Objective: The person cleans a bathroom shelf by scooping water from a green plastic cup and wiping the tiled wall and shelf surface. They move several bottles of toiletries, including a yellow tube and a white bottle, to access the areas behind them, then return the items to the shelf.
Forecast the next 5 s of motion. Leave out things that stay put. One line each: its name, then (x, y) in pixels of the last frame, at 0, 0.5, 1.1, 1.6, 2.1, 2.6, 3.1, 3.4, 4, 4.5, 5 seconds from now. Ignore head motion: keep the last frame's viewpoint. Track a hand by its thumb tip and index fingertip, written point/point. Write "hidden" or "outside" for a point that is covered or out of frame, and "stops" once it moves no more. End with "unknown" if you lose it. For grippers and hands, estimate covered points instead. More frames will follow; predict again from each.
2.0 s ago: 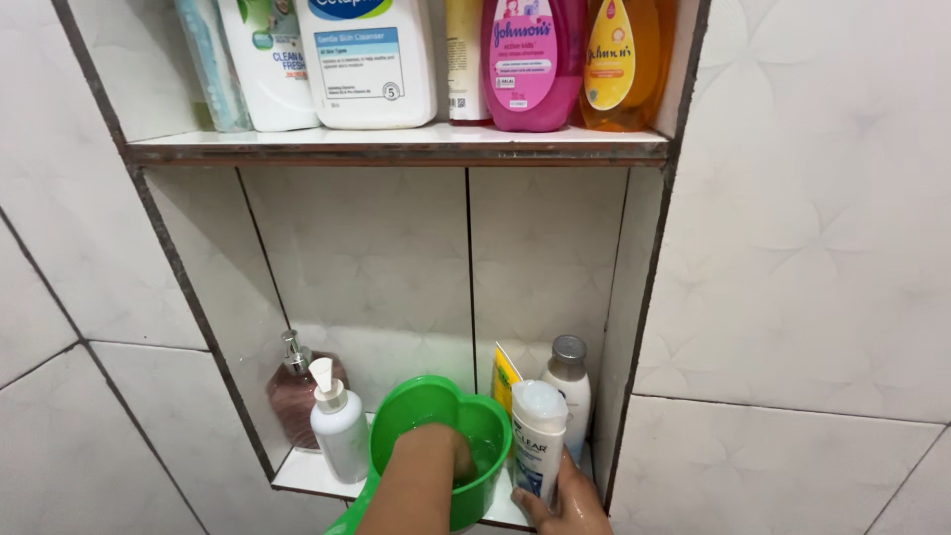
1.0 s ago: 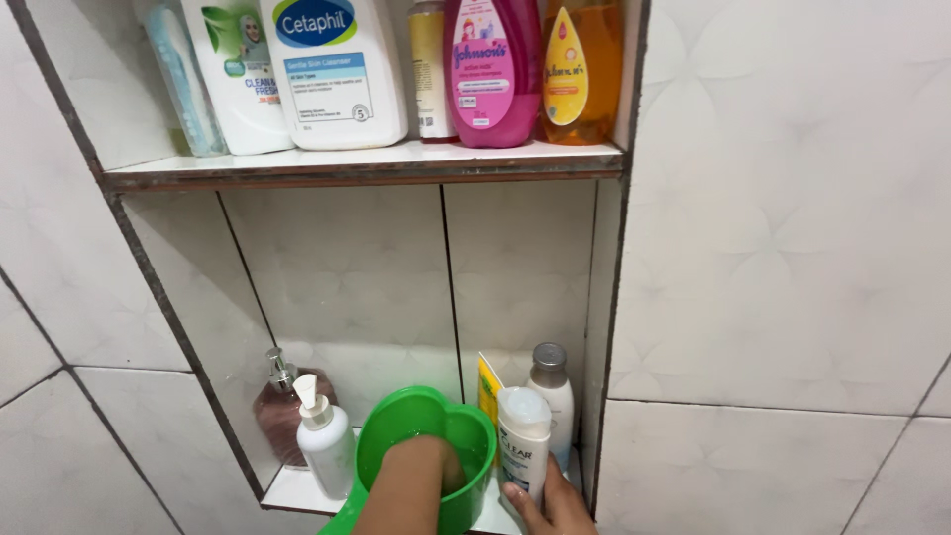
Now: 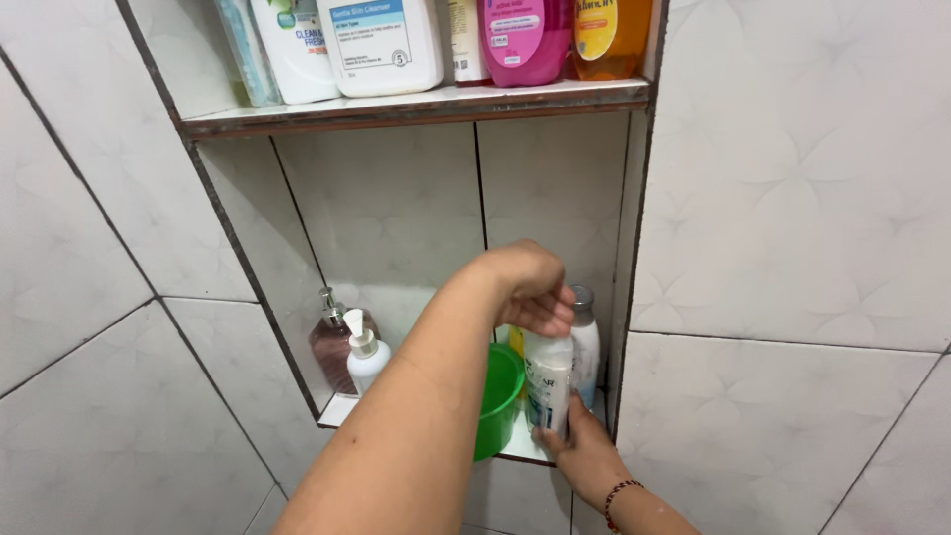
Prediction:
white Clear shampoo bottle: (547, 386) (548, 378) (546, 378) (543, 376) (547, 382) (552, 391) (566, 376) (552, 377) (572, 381) (562, 373) (547, 375)
left hand: (555, 283)/(568, 300) (485, 321)/(482, 338) (467, 403)/(464, 406) (473, 323)/(483, 328) (550, 275)/(565, 294) (552, 354)/(565, 349) (602, 308)/(596, 288) (553, 264)/(548, 247) (520, 413)/(517, 395) (487, 369)/(474, 379) (476, 391)/(473, 404)
right hand: (537, 430)/(551, 387) (539, 405)/(556, 388) (531, 414)/(547, 382) (532, 415)/(551, 377) (537, 422)/(556, 371) (539, 422)/(553, 379) (574, 382)/(554, 373) (585, 359)/(542, 366) (604, 352)/(559, 381) (551, 367)/(557, 360) (532, 378)/(561, 333)

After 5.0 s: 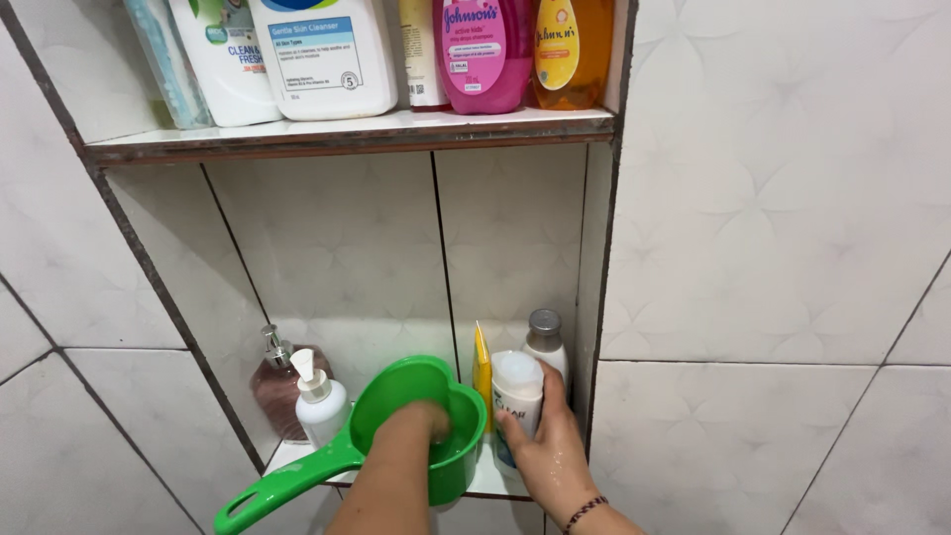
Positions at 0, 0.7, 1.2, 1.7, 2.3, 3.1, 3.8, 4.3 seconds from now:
white Clear shampoo bottle: (516, 409) (525, 444) (512, 442) (507, 413) (506, 413) (511, 424) (506, 415) (512, 414)
left hand: (441, 424)/(438, 438) (548, 264)/(537, 303) (529, 265)/(528, 290) (434, 398)/(426, 400) (441, 421)/(437, 411) (519, 312)/(530, 341) (377, 280)/(362, 293) (295, 369)/(298, 350)
right hand: (501, 412)/(528, 363) (495, 365)/(512, 353) (489, 372)/(497, 361) (483, 364)/(489, 364) (478, 367)/(482, 361) (488, 385)/(491, 360) (480, 395)/(488, 379) (480, 415)/(496, 383)

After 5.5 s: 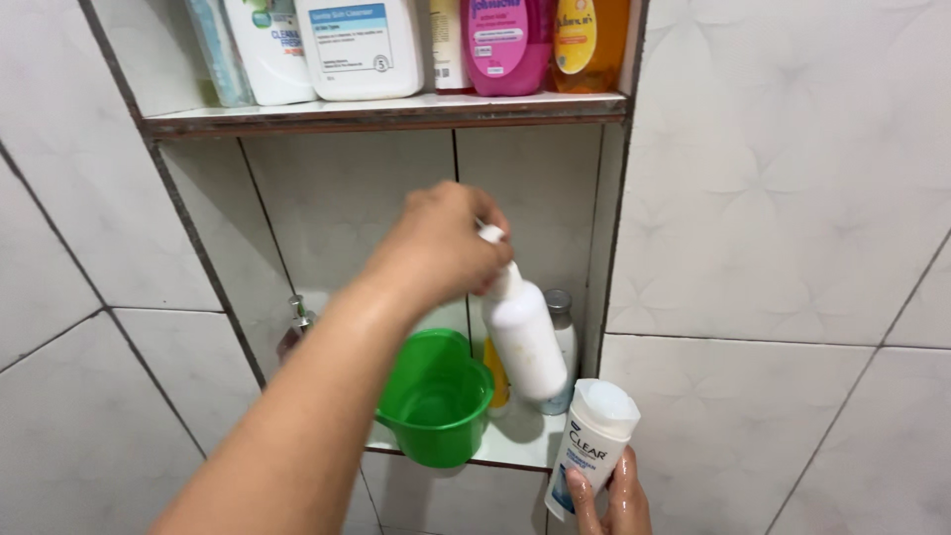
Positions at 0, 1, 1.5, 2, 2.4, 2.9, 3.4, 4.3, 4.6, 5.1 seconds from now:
white Clear shampoo bottle: (590, 449) (608, 421) (522, 390) (300, 300) (344, 336) (355, 348) (355, 334) stops
white pump bottle: (523, 333) (549, 406) stops
left hand: (502, 248)/(500, 238) (573, 320)/(562, 312) (559, 352)/(530, 318) (327, 276)/(279, 264) (351, 328)/(336, 296) (358, 337)/(352, 298) (440, 384)/(439, 381) (363, 170)/(386, 184) (385, 166)/(385, 175) (369, 373)/(344, 357)
right hand: (574, 469)/(597, 434) (599, 434)/(609, 406) (524, 412)/(521, 369) (477, 474)/(468, 479) (466, 490)/(459, 440) (487, 491)/(483, 456) (531, 433)/(555, 382) (418, 443)/(441, 423) (397, 416)/(442, 437) (402, 367)/(401, 360)

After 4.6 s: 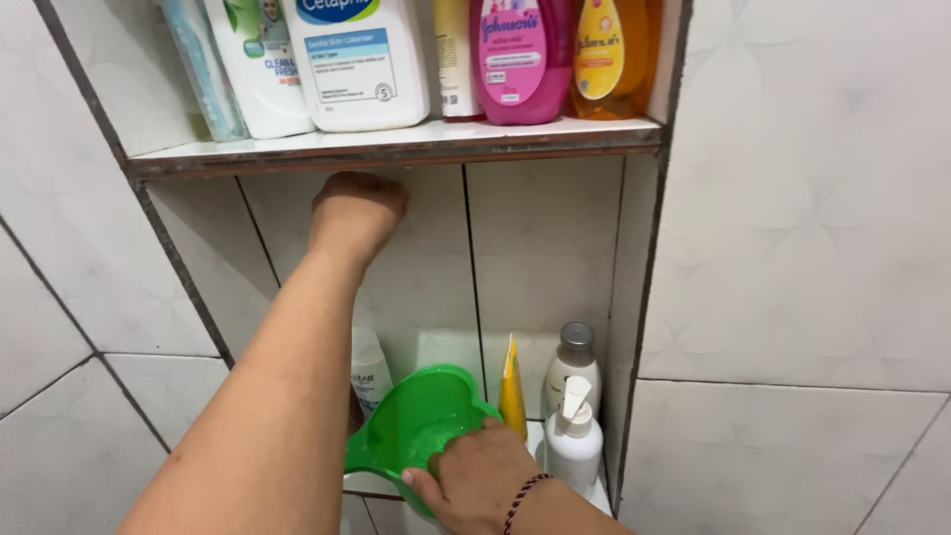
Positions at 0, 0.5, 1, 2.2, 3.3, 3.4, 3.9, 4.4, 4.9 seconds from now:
left hand: (395, 197)/(394, 206) (380, 426)/(353, 405) (401, 419)/(397, 397) (349, 211)/(348, 215) (384, 354)/(385, 360) (410, 321)/(425, 334) (387, 203)/(395, 207) (350, 359)/(342, 379) (402, 260)/(421, 270)
right hand: (413, 477)/(464, 496) (417, 418)/(415, 409) (416, 316)/(363, 302) (406, 280)/(363, 242) (480, 298)/(417, 232) (477, 297)/(414, 231) (461, 303)/(410, 250) (464, 295)/(416, 195) (487, 291)/(426, 226)

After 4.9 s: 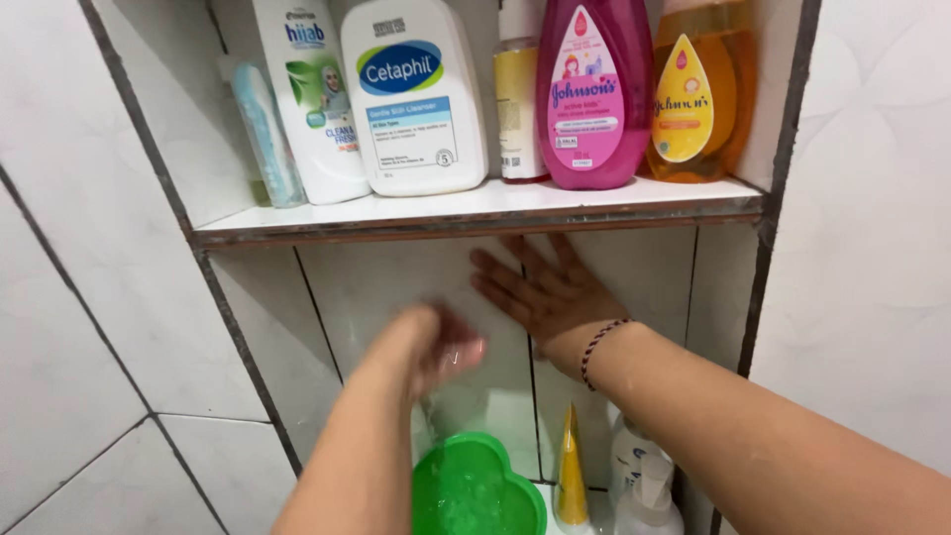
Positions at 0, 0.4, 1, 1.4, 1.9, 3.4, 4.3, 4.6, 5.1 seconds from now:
left hand: (449, 313)/(469, 324) (460, 253)/(465, 258) (377, 422)/(375, 429) (379, 417)/(371, 426) (378, 420)/(371, 426) (445, 218)/(390, 219) (438, 356)/(442, 357) (426, 480)/(439, 472) (428, 497)/(437, 481)
right hand: (542, 348)/(478, 281) (538, 375)/(468, 312) (420, 348)/(363, 308) (405, 374)/(362, 367) (470, 384)/(403, 364) (480, 370)/(440, 330) (560, 357)/(475, 289) (576, 361)/(487, 289) (585, 365)/(493, 292)

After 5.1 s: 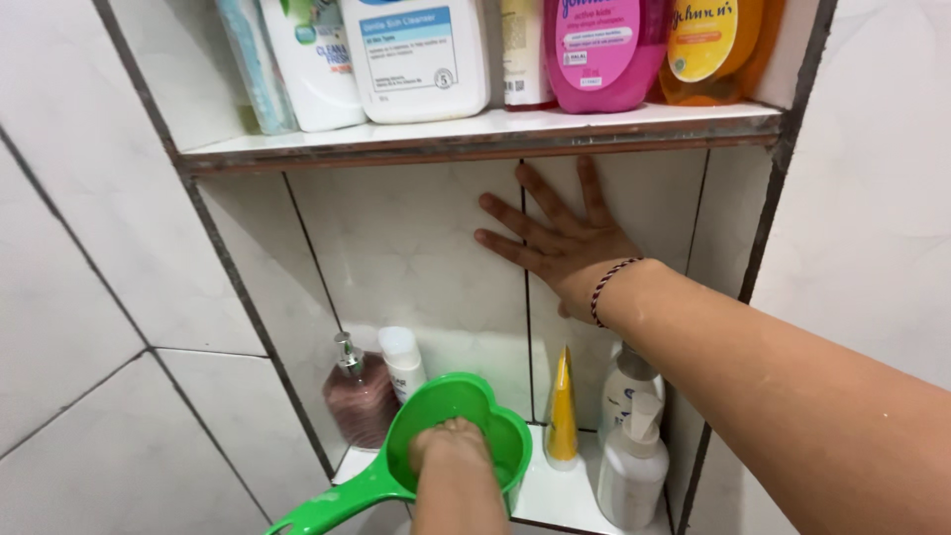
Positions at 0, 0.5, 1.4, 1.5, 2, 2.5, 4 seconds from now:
left hand: (417, 443)/(426, 428) (441, 205)/(480, 192) (434, 389)/(450, 380) (430, 408)/(451, 396) (430, 456)/(443, 441) (407, 344)/(429, 328) (459, 283)/(457, 302)
right hand: (571, 312)/(478, 235) (543, 318)/(493, 204) (546, 330)/(478, 202) (545, 330)/(468, 205) (539, 331)/(440, 228) (545, 315)/(445, 226) (532, 295)/(493, 278)

